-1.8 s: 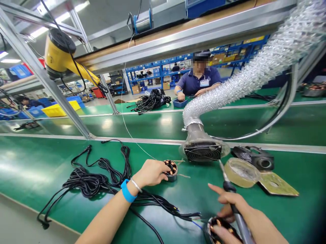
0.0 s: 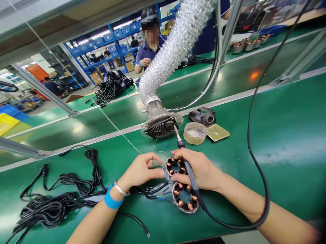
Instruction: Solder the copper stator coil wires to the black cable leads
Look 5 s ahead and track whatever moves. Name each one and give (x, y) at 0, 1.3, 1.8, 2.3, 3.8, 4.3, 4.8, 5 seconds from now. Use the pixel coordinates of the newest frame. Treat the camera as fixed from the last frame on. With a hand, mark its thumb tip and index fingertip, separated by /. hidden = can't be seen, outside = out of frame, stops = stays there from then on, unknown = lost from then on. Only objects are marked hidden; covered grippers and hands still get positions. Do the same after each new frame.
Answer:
soldering iron: (189, 169) hidden hidden (190, 168) hidden hidden (183, 184) (197, 173)
copper coil stator: (176, 167) hidden hidden (176, 170) hidden hidden (169, 177) (171, 170)
black cable bunch with leads: (104, 192) (104, 192) (104, 192) (104, 192) (104, 192) (104, 192) (95, 206) (101, 197)
black power cable: (46, 211) (46, 211) (55, 211) (53, 211) (49, 211) (51, 209) (42, 205) (42, 205)
left hand: (168, 172)/(161, 167) (146, 227)/(143, 217) (19, 190)/(22, 196) (132, 210)/(133, 210) (128, 224)/(129, 209) (106, 235)/(111, 233) (78, 174)/(81, 173) (145, 183)/(146, 184)

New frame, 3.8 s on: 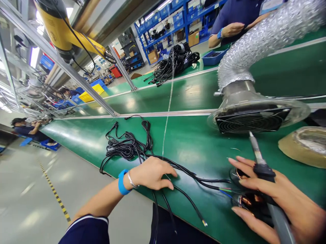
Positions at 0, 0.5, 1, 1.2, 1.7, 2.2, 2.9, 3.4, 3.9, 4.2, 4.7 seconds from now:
soldering iron: hidden hidden (288, 202) outside (280, 191) (274, 177) (286, 177) (269, 178) (269, 171) (266, 174) outside
copper coil stator: hidden hidden (249, 179) (255, 173) hidden hidden (254, 171) stops
black cable bunch with leads: (171, 163) (171, 163) (167, 162) (157, 158) (160, 154) (160, 152) (161, 155) (160, 154) (158, 152) stops
black power cable: (122, 149) (123, 148) (128, 145) stops
thin solder wire: (169, 108) (169, 108) (169, 108) (169, 108) (195, 95) (198, 101) (185, 94) (191, 99) (182, 101) (182, 101) (185, 99)
left hand: (175, 190)/(176, 179) (155, 185)/(157, 186) (157, 132)/(157, 133) (205, 168)/(205, 170) (230, 155)/(234, 166) (229, 155)/(221, 168) (222, 148)/(214, 157) (225, 158)/(221, 165) (224, 156)/(217, 163) (230, 155)/(217, 160) (225, 141)/(218, 147)

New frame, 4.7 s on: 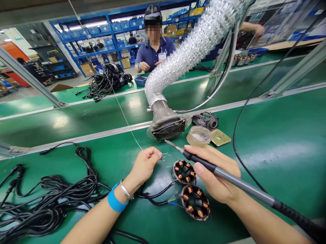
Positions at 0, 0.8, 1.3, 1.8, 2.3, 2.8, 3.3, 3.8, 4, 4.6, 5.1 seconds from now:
soldering iron: (214, 169) (213, 168) (206, 177) (209, 181) (207, 184) (211, 184) (208, 184) (212, 183) (212, 183) (213, 180) (193, 173)
left hand: (162, 153)/(159, 160) (164, 154)/(161, 161) (164, 154)/(162, 162) (164, 154)/(162, 162) (165, 154)/(162, 161) (165, 154)/(162, 161) (165, 154)/(162, 161) (166, 154)/(162, 162) (166, 154)/(162, 161) (165, 154)/(161, 161) (174, 163)/(166, 172)
right hand: (197, 164)/(188, 149) (196, 163)/(190, 158) (192, 171)/(183, 166) (196, 175)/(186, 170) (193, 175)/(182, 172) (198, 178)/(186, 173) (195, 177)/(184, 173) (197, 176)/(187, 170) (197, 176)/(188, 170) (198, 172)/(190, 164) (178, 164)/(172, 164)

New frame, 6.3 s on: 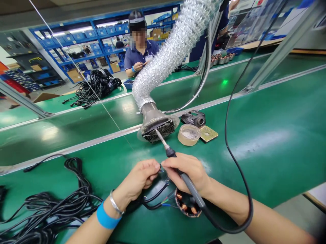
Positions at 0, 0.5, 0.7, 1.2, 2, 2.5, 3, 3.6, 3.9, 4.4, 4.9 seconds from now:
soldering iron: (181, 174) (182, 169) (183, 169) (216, 168) (213, 173) (210, 187) (214, 186) (214, 186) (202, 175) (187, 180) (190, 178)
black cable bunch with leads: (97, 201) (102, 200) (103, 201) (103, 199) (103, 201) (104, 200) (104, 200) (104, 200) (104, 200) (100, 200) (100, 202)
right hand: (170, 165)/(163, 166) (170, 161)/(163, 161) (170, 162)/(163, 162) (200, 165)/(193, 160) (195, 172)/(190, 166) (196, 184)/(186, 178) (199, 184)/(190, 176) (199, 182)/(192, 174) (186, 168)/(181, 159) (173, 171)/(167, 173) (171, 178)/(168, 172)

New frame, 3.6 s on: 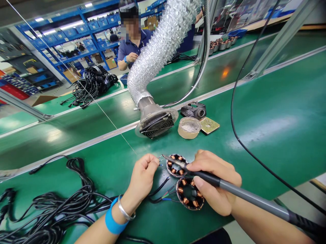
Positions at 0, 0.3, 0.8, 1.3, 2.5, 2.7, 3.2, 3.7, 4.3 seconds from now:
soldering iron: (214, 180) (202, 170) (187, 175) (189, 173) (225, 178) (223, 179) (219, 188) (227, 197) (225, 193)
black cable bunch with leads: (104, 199) (104, 199) (99, 200) (99, 202) (110, 203) stops
left hand: (158, 159)/(156, 167) (161, 158)/(155, 169) (160, 161)/(156, 172) (164, 161)/(158, 171) (161, 164)/(158, 175) stops
right hand: (199, 177)/(190, 170) (185, 163)/(179, 155) (172, 167)/(165, 169) (170, 173)/(167, 168) (204, 176)/(200, 169) (203, 176)/(197, 170) (201, 185)/(192, 180) (207, 191)/(198, 181) (203, 189)/(195, 180)

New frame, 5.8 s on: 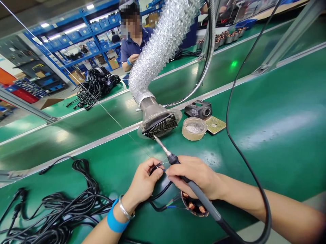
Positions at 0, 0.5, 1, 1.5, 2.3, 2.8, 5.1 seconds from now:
soldering iron: (188, 181) (191, 172) (191, 172) (189, 172) (210, 188) (203, 181) hidden
copper coil stator: (195, 203) (195, 203) (195, 203) (195, 203) (195, 211) (196, 211) hidden
copper coil stator: hidden (179, 169) (178, 169) (178, 173) (179, 179) (182, 179) hidden
black cable bunch with leads: (107, 203) (107, 203) (105, 204) (107, 206) (111, 223) (120, 207) (17, 196)
left hand: (166, 169)/(161, 172) (169, 171)/(162, 176) (162, 164)/(158, 173) (169, 165)/(170, 169) (73, 197)/(91, 192) (75, 213)/(94, 188) outside
right hand: (176, 176)/(168, 176) (178, 171)/(174, 166) (176, 172)/(171, 164) (175, 173)/(170, 164) (199, 202)/(187, 178) (193, 192)/(185, 176) unknown

